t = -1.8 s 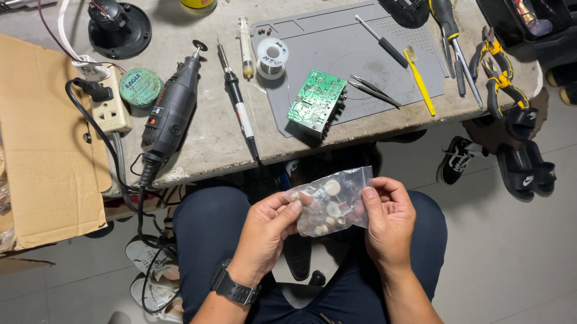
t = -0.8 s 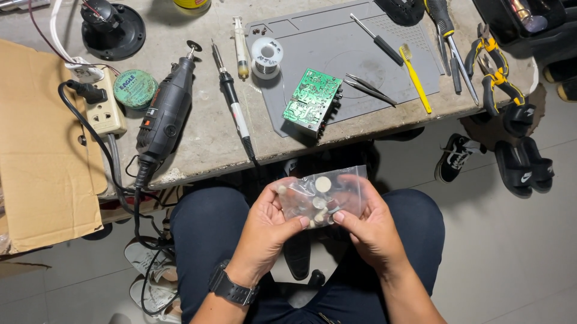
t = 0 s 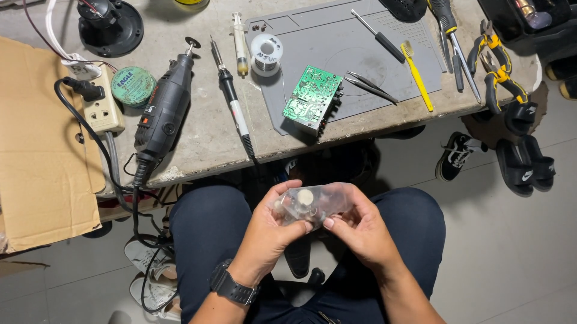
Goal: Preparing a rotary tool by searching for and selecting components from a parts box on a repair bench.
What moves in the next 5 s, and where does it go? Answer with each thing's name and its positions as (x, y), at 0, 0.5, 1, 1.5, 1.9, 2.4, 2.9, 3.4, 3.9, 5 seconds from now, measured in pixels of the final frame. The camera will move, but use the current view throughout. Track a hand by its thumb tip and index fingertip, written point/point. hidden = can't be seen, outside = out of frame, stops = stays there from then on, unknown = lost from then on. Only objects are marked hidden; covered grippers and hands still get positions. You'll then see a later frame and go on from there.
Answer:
clear bag of white polishing bits: (312, 203) (312, 202) (315, 201) (315, 204) (315, 206) (316, 202) (313, 204) (299, 187) (283, 180) (296, 181)
left hand: (311, 226)/(303, 186) (313, 227)/(307, 190) (315, 219)/(308, 188) (316, 221)/(308, 188) (315, 220)/(309, 188) (289, 196)/(309, 188) (278, 190)/(307, 197) (251, 184)/(288, 175) (277, 206)/(275, 167) (275, 211)/(274, 168)
right hand: (323, 220)/(324, 192) (324, 215)/(325, 192) (325, 217)/(327, 188) (326, 216)/(327, 191) (327, 217)/(329, 192) (327, 210)/(326, 198) (329, 204)/(326, 193) (333, 227)/(354, 208) unknown

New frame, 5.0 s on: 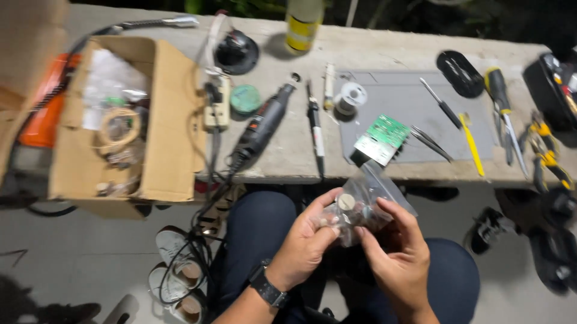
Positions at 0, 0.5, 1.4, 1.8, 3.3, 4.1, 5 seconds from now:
clear bag of white polishing bits: (362, 205) (276, 181) (221, 151) (204, 145) (227, 141) (231, 181) (251, 204)
left hand: (339, 227)/(343, 191) (267, 211)/(263, 166) (205, 199)/(209, 152) (182, 194)/(184, 147) (219, 179)/(213, 162) (204, 191)/(212, 173) (225, 193)/(234, 186)
right hand: (358, 230)/(380, 202) (280, 207)/(289, 168) (217, 192)/(227, 131) (207, 177)/(214, 122) (219, 171)/(219, 130) (258, 189)/(267, 144) (221, 140)/(219, 130)

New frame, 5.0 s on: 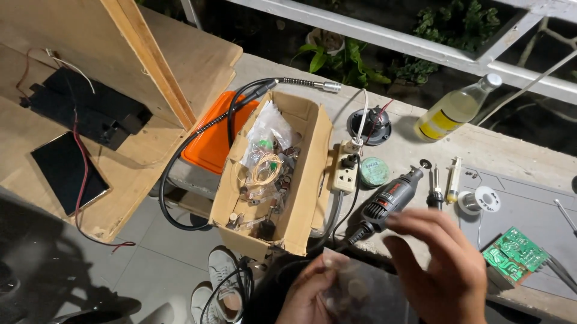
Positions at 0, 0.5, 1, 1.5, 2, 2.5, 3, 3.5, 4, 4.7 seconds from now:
clear bag of white polishing bits: (362, 290) (379, 301) (382, 301) (382, 302) (379, 302) (378, 301) (377, 300) (375, 307) outside (283, 167)
clear bag with green-capped tube and orange bits: hidden hidden hidden hidden (278, 138) (274, 106) (289, 108) (321, 162) (423, 253) (492, 286)
small clear bag with green-topped part: (267, 140) (259, 151) (247, 158) (175, 235) (175, 235) (175, 235) (175, 235) (175, 235) (175, 235) hidden
left hand: (336, 267)/(345, 262) (352, 288)/(361, 280) (350, 287)/(360, 278) (350, 287)/(361, 280) (349, 290)/(357, 280) (347, 291)/(357, 280) (345, 287)/(354, 280) (346, 288)/(356, 282) (376, 285)/(379, 308) (273, 186)/(228, 149)
right hand: (383, 235)/(387, 226) (279, 129)/(265, 129) (291, 107)/(284, 117) (283, 124)/(269, 130) (269, 98)/(273, 111) (272, 65)/(276, 83) (289, 58)/(292, 82) (318, 107)/(324, 129) (431, 193)/(439, 220) (507, 217)/(470, 233)

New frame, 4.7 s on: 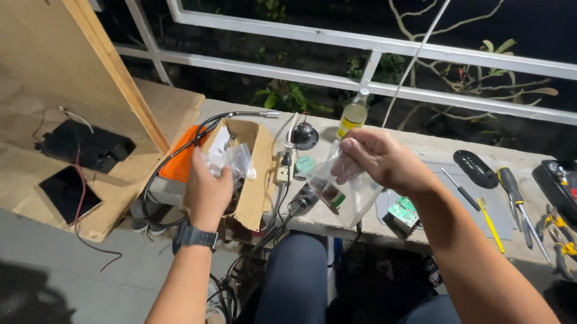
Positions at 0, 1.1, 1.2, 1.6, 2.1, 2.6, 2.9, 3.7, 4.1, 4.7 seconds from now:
clear bag of white polishing bits: (234, 163) (227, 180) stops
clear bag with green-capped tube and orange bits: (343, 189) (356, 219) (355, 218) (360, 219) (360, 220) (356, 222) (373, 237) (398, 267) (392, 280) (392, 279)
left hand: (225, 171)/(191, 149) (346, 232)/(339, 207) (347, 232)/(340, 207) (352, 239)/(350, 217) (352, 241)/(353, 219) (340, 239)/(336, 229) (357, 251)/(354, 230) (356, 272)/(352, 248) (390, 292)/(399, 287) (389, 286)/(394, 292)
right hand: (335, 145)/(328, 163) (375, 216)/(375, 206) (376, 213)/(375, 203) (383, 207)/(381, 198) (386, 208)/(381, 201) (412, 232)/(405, 214) (410, 262)/(410, 239) (422, 281)/(422, 286) (392, 292)/(399, 289) (388, 297)/(395, 295)

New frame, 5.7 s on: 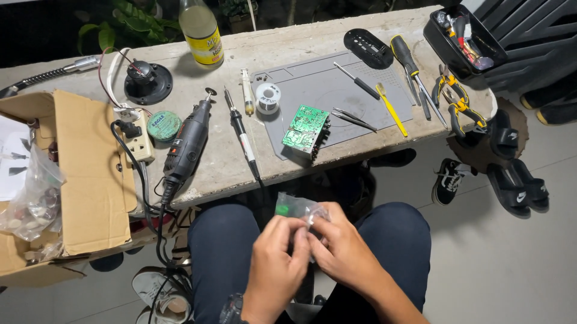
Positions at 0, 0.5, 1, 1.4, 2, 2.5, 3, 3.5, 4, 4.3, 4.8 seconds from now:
clear bag with green-capped tube and orange bits: (299, 212) (329, 219) (324, 223) (321, 229) (316, 235) (315, 229) (310, 228) (315, 227) (308, 220) (278, 218) (22, 200)
left hand: (302, 230)/(305, 230) (286, 225)/(303, 210) (300, 238)/(298, 217) (302, 237)/(294, 214) (306, 242)/(297, 225) (300, 245)/(304, 223) (303, 240)/(306, 229) (266, 223)/(298, 212) (257, 225)/(292, 204) (258, 253)/(253, 221) (9, 201)/(37, 204)
right hand: (306, 234)/(300, 227) (333, 224)/(328, 220) (324, 239)/(317, 236) (315, 247)/(309, 235) (326, 247)/(312, 237) (329, 229)/(322, 227) (333, 230)/(328, 227) (338, 225)/(335, 226) (328, 217)/(321, 211) (295, 216)/(286, 213) (211, 181)/(198, 174)

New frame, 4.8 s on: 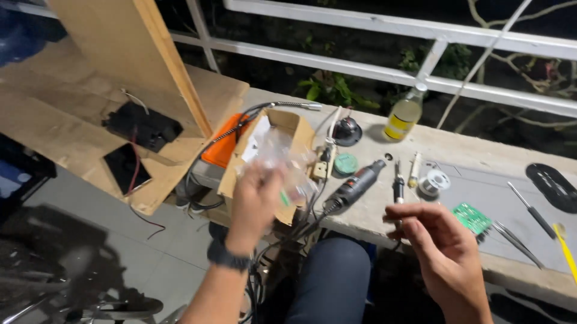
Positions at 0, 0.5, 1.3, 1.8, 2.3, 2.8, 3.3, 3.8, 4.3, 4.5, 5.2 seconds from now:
clear bag with green-capped tube and orange bits: (281, 171) (281, 130) stops
small orange grinding bit: (393, 221) (370, 245) (383, 270) (396, 280) (396, 281) (411, 270) (410, 285) hidden hidden hidden hidden
dark gray rotary tool: (355, 186) (355, 186) (355, 186) (355, 186) (355, 186) (355, 186) (361, 182) (343, 259) (328, 278) (329, 263) (326, 250)
left hand: (283, 169)/(289, 177) (275, 129)/(267, 116) (381, 272)/(384, 268) (395, 284)/(394, 278) (393, 283)/(391, 280) (369, 211)/(358, 221) (367, 191)/(356, 175) (362, 280)/(360, 260) (327, 253)/(346, 265) (330, 246)/(340, 243) (287, 205)/(285, 189)
right hand: (407, 222)/(396, 212) (380, 243)/(371, 236) (386, 279)/(385, 270) (397, 288)/(400, 281) (407, 286)/(405, 288) (422, 279)/(418, 288) (419, 286)/(427, 301) (416, 273)/(406, 279) (362, 238)/(361, 250) (347, 225)/(349, 233) (318, 246)/(327, 254)

